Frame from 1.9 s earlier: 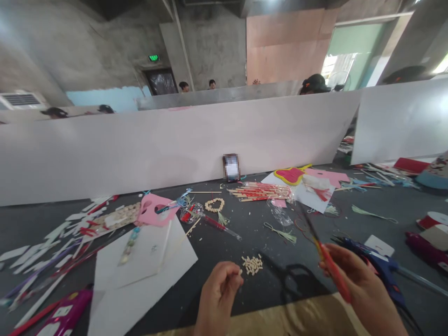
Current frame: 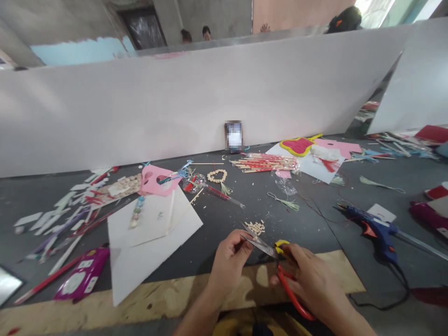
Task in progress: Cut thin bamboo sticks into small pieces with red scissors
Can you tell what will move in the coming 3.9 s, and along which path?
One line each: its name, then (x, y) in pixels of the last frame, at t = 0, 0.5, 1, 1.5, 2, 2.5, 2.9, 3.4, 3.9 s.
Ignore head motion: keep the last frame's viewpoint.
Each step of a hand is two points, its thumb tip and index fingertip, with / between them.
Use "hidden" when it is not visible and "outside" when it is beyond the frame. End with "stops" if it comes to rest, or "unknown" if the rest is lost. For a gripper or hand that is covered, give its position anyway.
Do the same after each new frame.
scissors with red and yellow handles: (280, 258) (281, 259) (285, 257) (286, 257) (288, 261) (288, 259) (290, 261) (287, 257) (289, 260)
short thin bamboo stick: (246, 240) (250, 242) (253, 243) (255, 245) (256, 246) (257, 248) (259, 246) (256, 246) (260, 251)
left hand: (253, 239)/(255, 244) (254, 241)/(256, 246) (257, 242)/(257, 244) (257, 250)/(262, 250) (261, 247)/(263, 248) (262, 254)/(269, 254) (266, 250)/(268, 252) (263, 248)/(266, 250) (272, 256)/(270, 257)
right hand: (279, 270)/(280, 253) (282, 268)/(285, 260) (285, 264)/(286, 255) (285, 266)/(287, 252) (284, 267)/(289, 260) (287, 269)/(288, 251) (289, 263)/(295, 265) (287, 262)/(288, 251) (288, 264)/(289, 252)

